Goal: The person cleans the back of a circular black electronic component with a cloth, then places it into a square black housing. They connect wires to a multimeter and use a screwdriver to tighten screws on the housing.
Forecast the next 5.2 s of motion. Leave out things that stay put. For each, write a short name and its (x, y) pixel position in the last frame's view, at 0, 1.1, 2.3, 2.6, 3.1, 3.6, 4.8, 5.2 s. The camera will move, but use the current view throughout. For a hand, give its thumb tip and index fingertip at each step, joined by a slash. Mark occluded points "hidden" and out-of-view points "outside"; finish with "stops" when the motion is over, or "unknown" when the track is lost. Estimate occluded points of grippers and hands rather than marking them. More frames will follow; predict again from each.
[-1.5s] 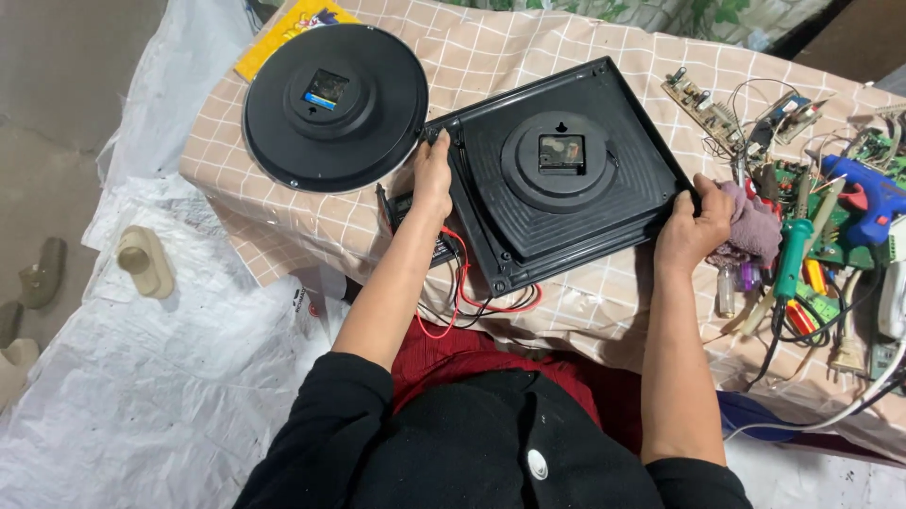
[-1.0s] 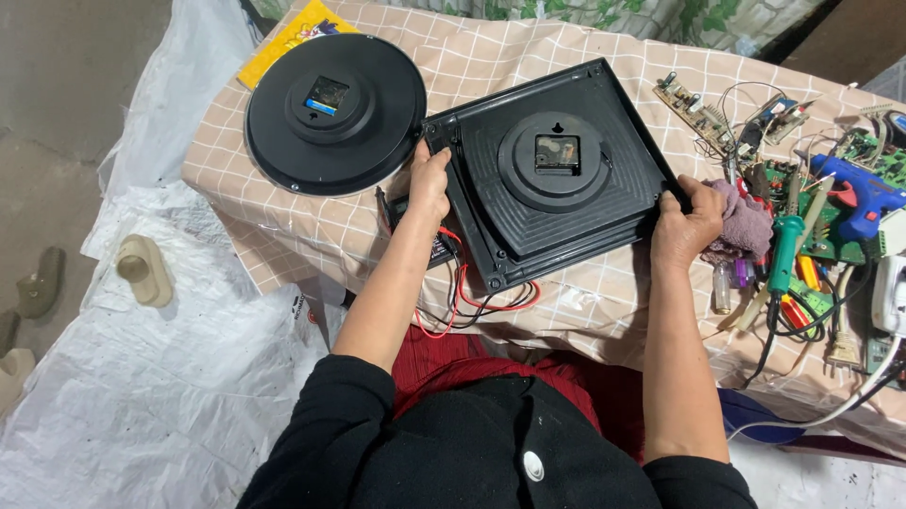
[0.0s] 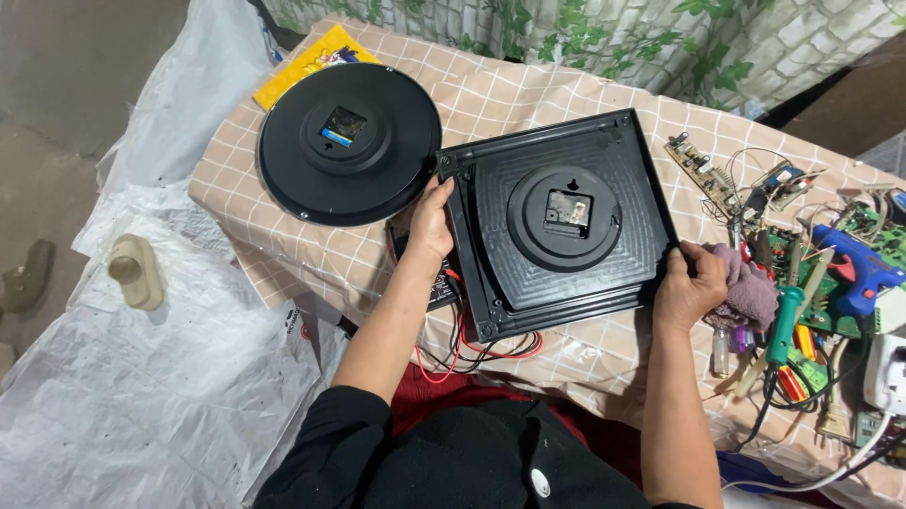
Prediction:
left hand: (450, 178)/(439, 170) (459, 181)/(446, 162) (461, 183)/(447, 164) (461, 185)/(449, 166) (462, 185)/(449, 166) (462, 182)/(449, 164) (470, 183)/(451, 167) (470, 181)/(451, 164)
right hand: (676, 251)/(685, 242) (662, 246)/(673, 236) (618, 222)/(617, 221) (612, 217)/(618, 217) (613, 221)/(617, 224) (622, 224)/(618, 223) (613, 216)/(622, 223) (621, 215)/(622, 217)

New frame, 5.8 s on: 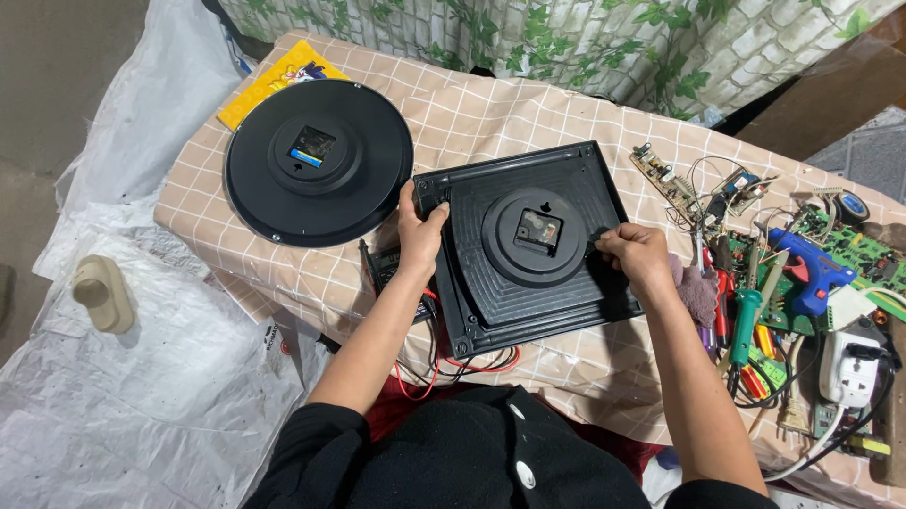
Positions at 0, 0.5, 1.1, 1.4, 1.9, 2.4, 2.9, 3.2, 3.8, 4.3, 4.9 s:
small piece of black tape: (592, 247) (592, 250) (593, 256) (593, 259) (598, 271) (565, 284) (551, 287) (549, 292) (543, 304) (543, 300) (532, 294)
left hand: (447, 203)/(408, 180) (474, 224)/(446, 192) (547, 278)/(523, 216) (546, 278)/(524, 216) (550, 283)/(528, 220) (551, 298)/(552, 296) (539, 302)/(535, 303) (533, 303)/(527, 302) (534, 311)/(531, 310) (534, 295)/(531, 298) (520, 279)/(516, 286)
right hand: (599, 243)/(599, 241) (599, 248)/(600, 245) (601, 254)/(603, 248) (602, 260)/(605, 253) (611, 269)/(614, 263) (582, 291)/(580, 287) (568, 295)/(567, 290) (569, 302)/(558, 292) (556, 300)/(554, 301) (556, 296)/(554, 302) (546, 292)/(543, 297)

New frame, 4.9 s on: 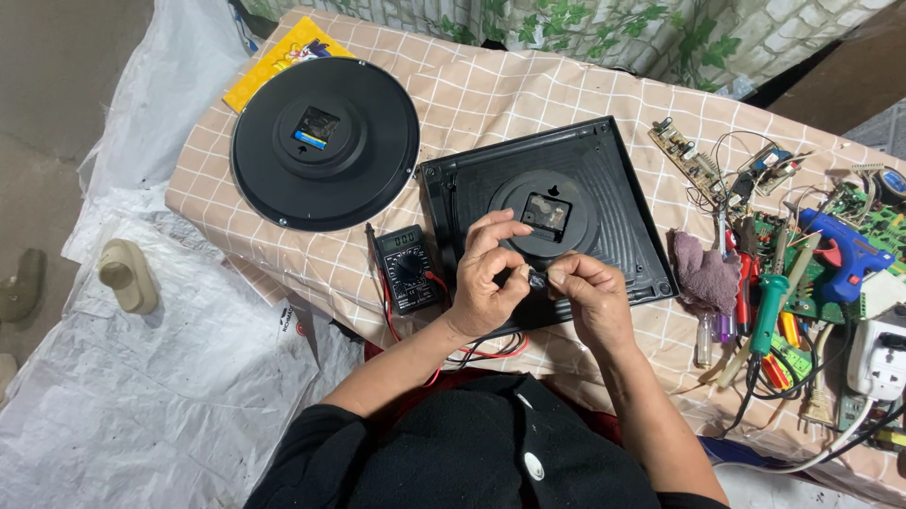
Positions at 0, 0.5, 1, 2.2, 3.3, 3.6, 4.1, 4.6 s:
small piece of black tape: (538, 279) (539, 273) (534, 278) (538, 316) (531, 312) (535, 314) (544, 310) (547, 314)
small piece of black tape: hidden hidden hidden hidden (566, 296) (613, 247) (598, 222) (597, 225)
left hand: (524, 263)/(519, 271) (521, 259)/(516, 268) (516, 260)/(512, 266) (535, 306)/(540, 304) (530, 304)/(534, 303) (536, 302)/(538, 281) (545, 299)/(546, 260) (547, 304)/(549, 263)
right hand: (553, 277)/(550, 281) (558, 275)/(555, 278) (565, 285)/(556, 285) (552, 308)/(551, 313) (583, 301)/(577, 297) (625, 247)/(627, 241) (609, 225)/(607, 219) (610, 226)/(606, 223)

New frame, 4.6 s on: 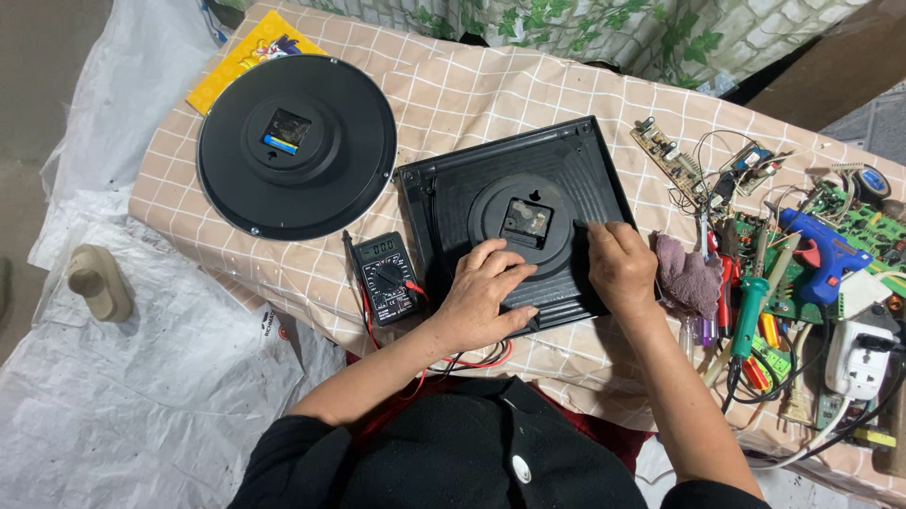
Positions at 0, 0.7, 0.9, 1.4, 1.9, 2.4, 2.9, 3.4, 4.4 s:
small piece of black tape: (532, 324) (556, 314) (561, 308) (567, 312) (567, 314) (566, 312) (564, 311) (568, 316) (566, 327)
left hand: (532, 314)/(534, 271) (560, 307)/(563, 238) (567, 301)/(575, 226) (567, 310)/(580, 233) (572, 309)/(577, 239) (572, 307)/(573, 243) (572, 304)/(573, 245) (575, 311)/(577, 229) (574, 324)/(561, 239)
right hand: (595, 230)/(591, 227) (586, 241)/(581, 235) (578, 242)/(580, 234) (590, 259)/(585, 231) (586, 251)/(584, 217) (603, 237)/(605, 202) (597, 238)/(579, 219) (597, 251)/(588, 226) (590, 258)/(577, 237)

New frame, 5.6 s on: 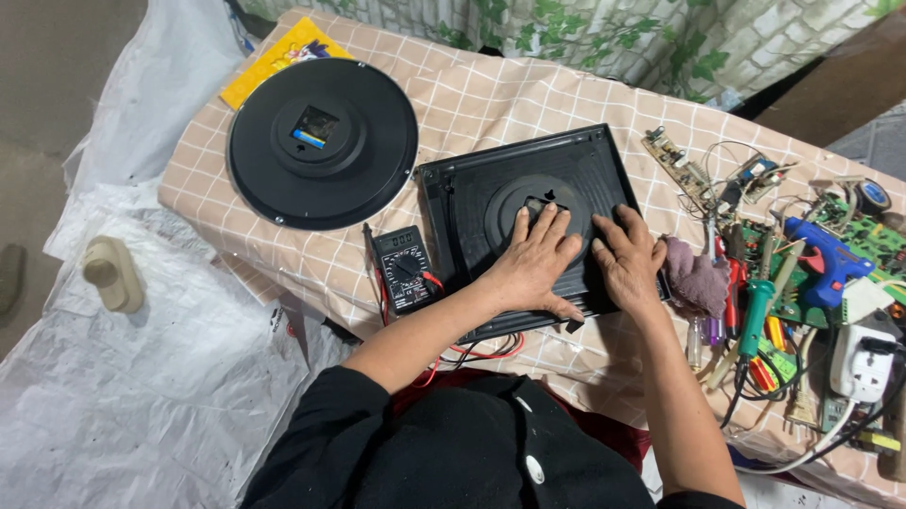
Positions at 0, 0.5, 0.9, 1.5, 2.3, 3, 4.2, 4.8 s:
small piece of black tape: (573, 325) (578, 301) (534, 291) (532, 293) (540, 293) (539, 296) stops
left hand: (582, 323)/(575, 239) (584, 287)/(579, 246) (533, 283)/(530, 282) (531, 292)/(522, 296) (545, 313)/(532, 304) (536, 309)/(530, 311) (538, 304)/(532, 304) (535, 311)/(529, 297)
right hand: (593, 244)/(595, 216) (624, 260)/(630, 235) (574, 299)/(572, 286) (535, 307)/(540, 296) (547, 301)/(550, 295) (543, 306)/(545, 305) stops

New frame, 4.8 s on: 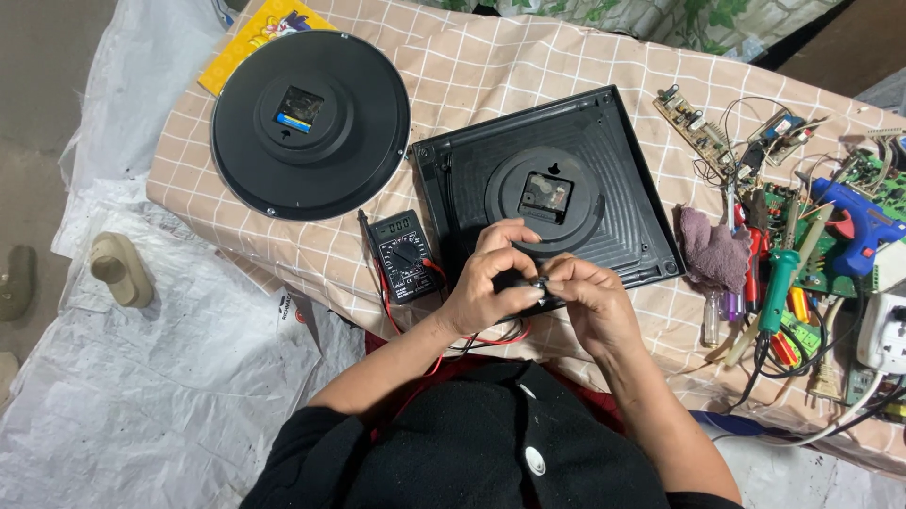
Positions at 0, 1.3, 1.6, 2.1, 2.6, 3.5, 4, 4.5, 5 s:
small piece of black tape: (539, 284) (538, 287) (536, 287) (531, 293) (546, 302) (538, 303) (545, 305) (546, 307) (551, 294)
left hand: (537, 297)/(532, 281) (532, 275)/(525, 277) (526, 274)/(524, 277) (518, 270)/(518, 261) (548, 296)/(540, 292) (533, 296)/(543, 292) (542, 297)/(544, 294) (547, 304)/(544, 299) (538, 296)/(540, 289)
right hand: (554, 288)/(553, 291) (539, 289)/(544, 285) (544, 286)/(546, 285) (548, 296)/(552, 300) (545, 304)/(555, 313) (555, 306)/(551, 306) (558, 311)/(557, 311) (552, 310)/(556, 311) (561, 300)/(559, 298)

